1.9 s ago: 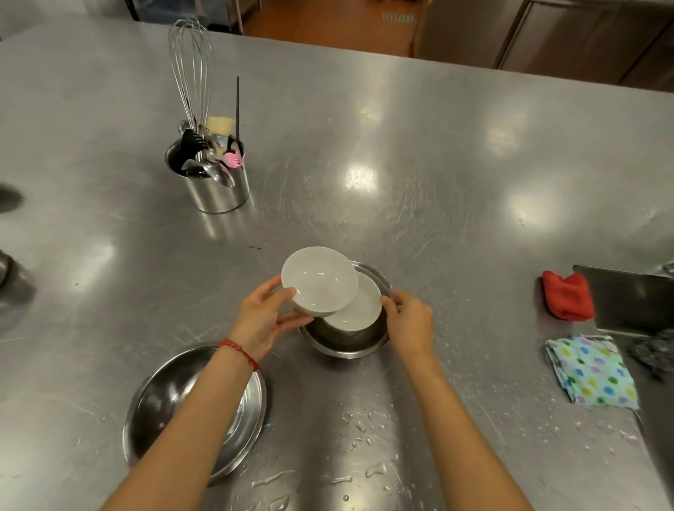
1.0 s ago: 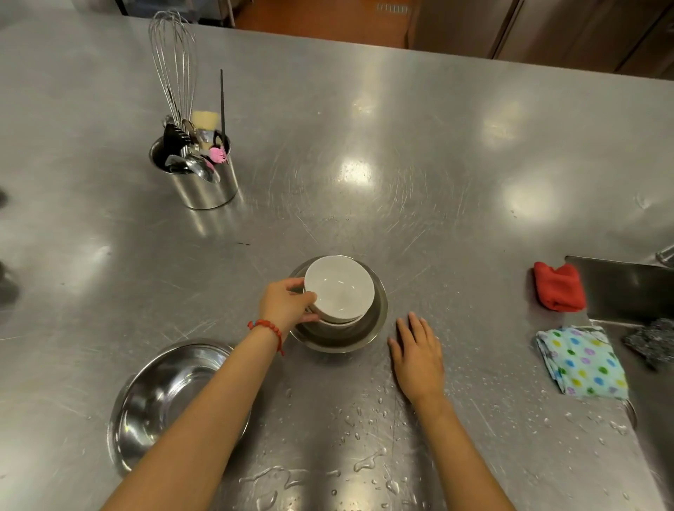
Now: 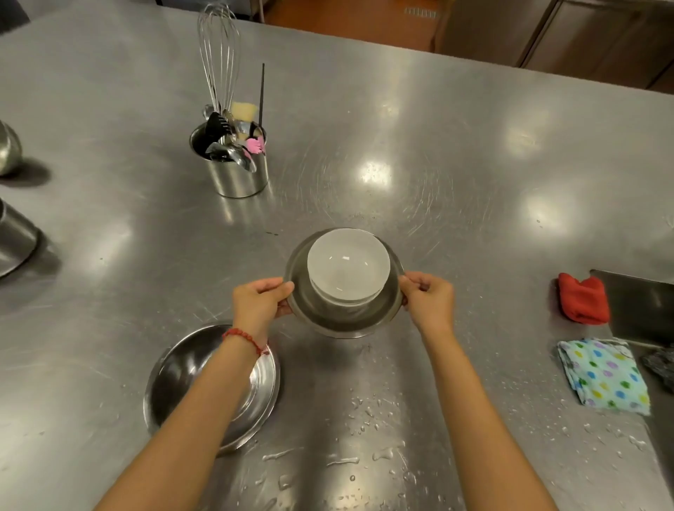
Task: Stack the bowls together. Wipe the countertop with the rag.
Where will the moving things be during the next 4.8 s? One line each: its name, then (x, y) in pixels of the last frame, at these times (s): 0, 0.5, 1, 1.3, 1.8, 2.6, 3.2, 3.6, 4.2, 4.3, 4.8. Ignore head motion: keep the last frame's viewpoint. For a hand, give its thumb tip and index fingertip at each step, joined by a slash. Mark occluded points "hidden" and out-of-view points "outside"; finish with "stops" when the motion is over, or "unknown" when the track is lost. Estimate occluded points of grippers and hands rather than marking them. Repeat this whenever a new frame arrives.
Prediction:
white ceramic bowl: (349, 266) (233, 333) (215, 362) (220, 361) (219, 357) (151, 277) stops
white ceramic bowl: (347, 301) (213, 388) (198, 417) (204, 414) (207, 405) (149, 309) (162, 306) stops
stainless steel bowl: (344, 287) (228, 359) (213, 384) (217, 381) (215, 379) (154, 297) stops
polka-dot rag: (605, 375) (605, 375) (605, 375) (605, 375) (605, 375) (605, 375) (605, 375) (605, 375) (586, 371) (583, 372) (542, 417)
left hand: (291, 286)/(288, 280) (159, 367)/(158, 364) (149, 402)/(142, 395) (157, 401)/(153, 394) (152, 397)/(149, 393) (89, 311)/(88, 310) (259, 300)/(255, 292) (467, 366)/(446, 354) (564, 369)/(519, 367) (557, 376)/(514, 366) (497, 421)/(465, 397)
right hand: (400, 281)/(393, 284) (291, 336)/(284, 342) (271, 357)/(266, 353) (272, 352)/(268, 352) (273, 349)/(275, 363) (204, 274)/(198, 281) (328, 304)/(335, 285) (549, 389)/(556, 371) (603, 361)/(620, 355) (597, 361)/(606, 361) (555, 403)/(563, 408)

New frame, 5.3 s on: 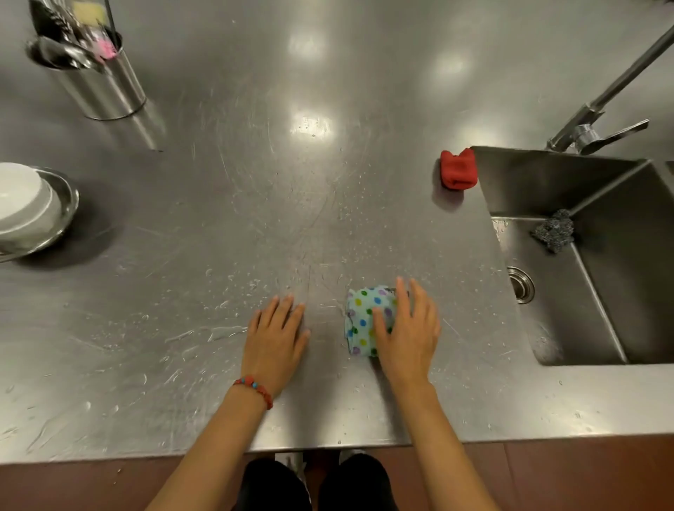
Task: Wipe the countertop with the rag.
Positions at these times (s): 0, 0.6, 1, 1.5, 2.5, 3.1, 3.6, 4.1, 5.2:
polka-dot rag: (374, 320) (375, 332) (412, 285) (446, 267) (469, 360) (480, 384) (426, 384) (427, 281) (362, 214)
left hand: (307, 333)/(297, 322) (310, 330)/(305, 302) (338, 315)/(335, 288) (385, 315)/(382, 288) (394, 320)/(389, 292) (358, 370)/(360, 340) (358, 367)/(359, 335) (362, 306)/(355, 284) (343, 247)/(323, 255)
right hand: (375, 310)/(397, 283) (358, 332)/(363, 310) (399, 282)/(405, 263) (437, 262)/(444, 246) (459, 357)/(466, 335) (466, 377)/(470, 359) (416, 381)/(420, 358) (416, 278)/(421, 259) (356, 211)/(352, 197)

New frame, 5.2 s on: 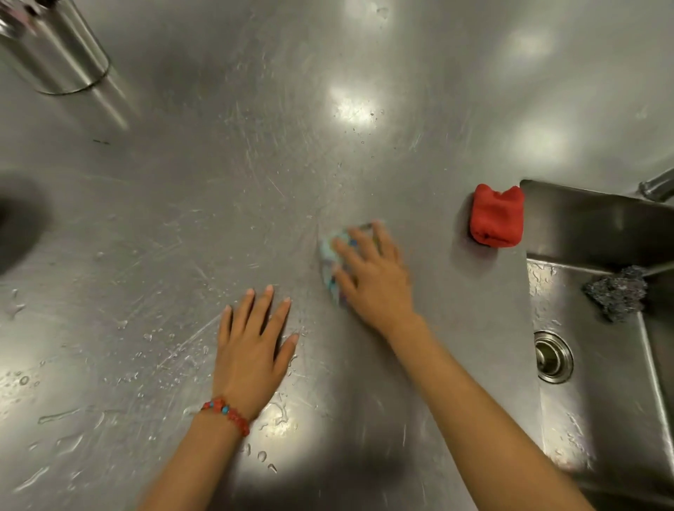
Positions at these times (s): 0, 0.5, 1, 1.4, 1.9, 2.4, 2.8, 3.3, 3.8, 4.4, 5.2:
polka-dot rag: (349, 261) (333, 234) (317, 206) (321, 156) (264, 175) (230, 210) (203, 214) (211, 260) (258, 293) (199, 442) (135, 328)
left hand: (299, 322)/(284, 312) (296, 316)/(283, 312) (277, 295)/(263, 287) (273, 294)/(261, 290) (228, 310)/(219, 305) (167, 339)/(167, 330) (155, 371)/(155, 346) (162, 371)/(150, 334) (146, 420)/(150, 381) (90, 457)/(85, 410) (48, 482)/(52, 434)
right hand: (335, 262)/(337, 238) (323, 236)/(320, 214) (309, 208)/(304, 189) (309, 152)/(311, 136) (247, 175)/(249, 157) (210, 215)/(214, 195) (186, 215)/(191, 192) (192, 259)/(203, 234) (239, 291)/(256, 266) (170, 439)/(204, 399) (108, 332)/(129, 300)

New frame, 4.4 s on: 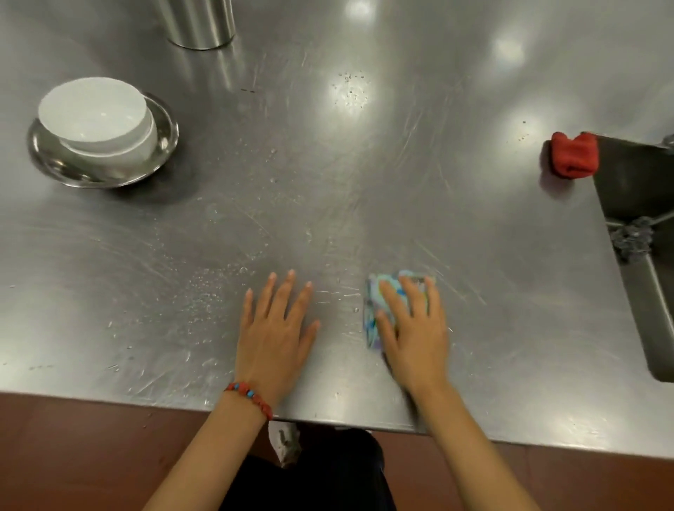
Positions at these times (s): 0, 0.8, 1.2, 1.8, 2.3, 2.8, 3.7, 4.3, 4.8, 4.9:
polka-dot rag: (396, 309) (320, 233) (351, 336) (366, 370) (327, 376) (274, 279) (175, 307) (104, 280) (97, 338) (164, 325)
left hand: (313, 322)/(302, 289) (280, 344)/(268, 313) (300, 349)/(288, 322) (316, 364)/(309, 337) (227, 358)/(227, 326) (184, 358)/(187, 318) (72, 350)/(76, 315) outside/(4, 322) (7, 349)/(23, 320) (44, 343)/(52, 311)
right hand: (379, 304)/(385, 284) (306, 232)/(309, 211) (340, 339)/(339, 315) (344, 371)/(347, 340) (307, 375)/(322, 345) (253, 276)/(270, 254) (152, 302)/(169, 279) (78, 280)/(95, 255) (80, 340)/(95, 312) (143, 327)/(162, 298)

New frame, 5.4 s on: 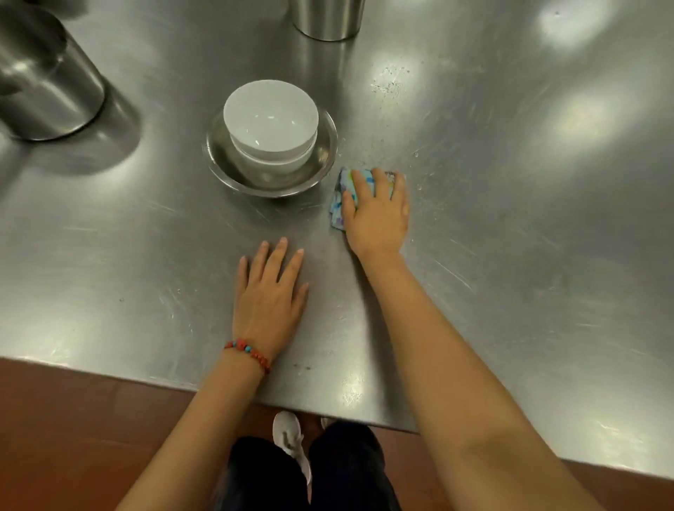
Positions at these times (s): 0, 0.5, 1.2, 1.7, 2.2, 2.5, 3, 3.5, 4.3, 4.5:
polka-dot rag: (361, 198) (334, 196) (406, 213) (414, 180) (380, 145) (371, 103) (372, 86) (416, 88) (431, 110) (413, 180)
left hand: (304, 282)/(296, 249) (309, 274)/(299, 246) (354, 248)/(349, 217) (380, 221)/(368, 199) (380, 216)/(365, 201) (382, 202)/(366, 188) (391, 183)/(379, 161) (397, 175)/(383, 163) (395, 198)/(381, 185) (394, 215)/(371, 214)
right hand: (349, 193)/(359, 173) (321, 195)/(327, 175) (396, 207)/(399, 191) (403, 174)/(405, 160) (371, 146)/(370, 131) (357, 101)/(355, 85) (363, 84)/(360, 71) (408, 85)/(407, 72) (421, 103)/(423, 92) (403, 179)/(405, 166)

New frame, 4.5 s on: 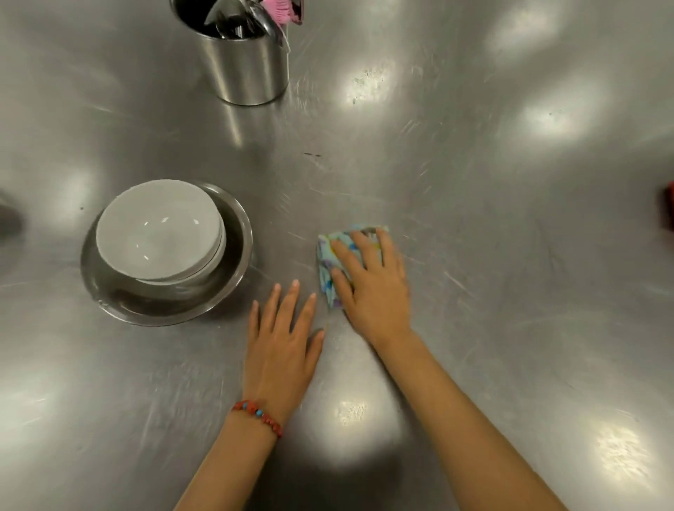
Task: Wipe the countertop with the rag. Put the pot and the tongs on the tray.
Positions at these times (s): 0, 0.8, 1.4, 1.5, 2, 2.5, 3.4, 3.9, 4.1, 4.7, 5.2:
polka-dot rag: (351, 266) (363, 376) (653, 464) outside outside outside hidden hidden hidden hidden hidden
left hand: (325, 321)/(307, 307) (304, 432)/(293, 377) (595, 431)/(522, 411) (659, 425)/(576, 404) outside/(665, 358) outside/(632, 375) outside outside outside outside outside
right hand: (338, 267)/(341, 248) (367, 368)/(382, 372) outside outside outside outside outside outside outside outside outside

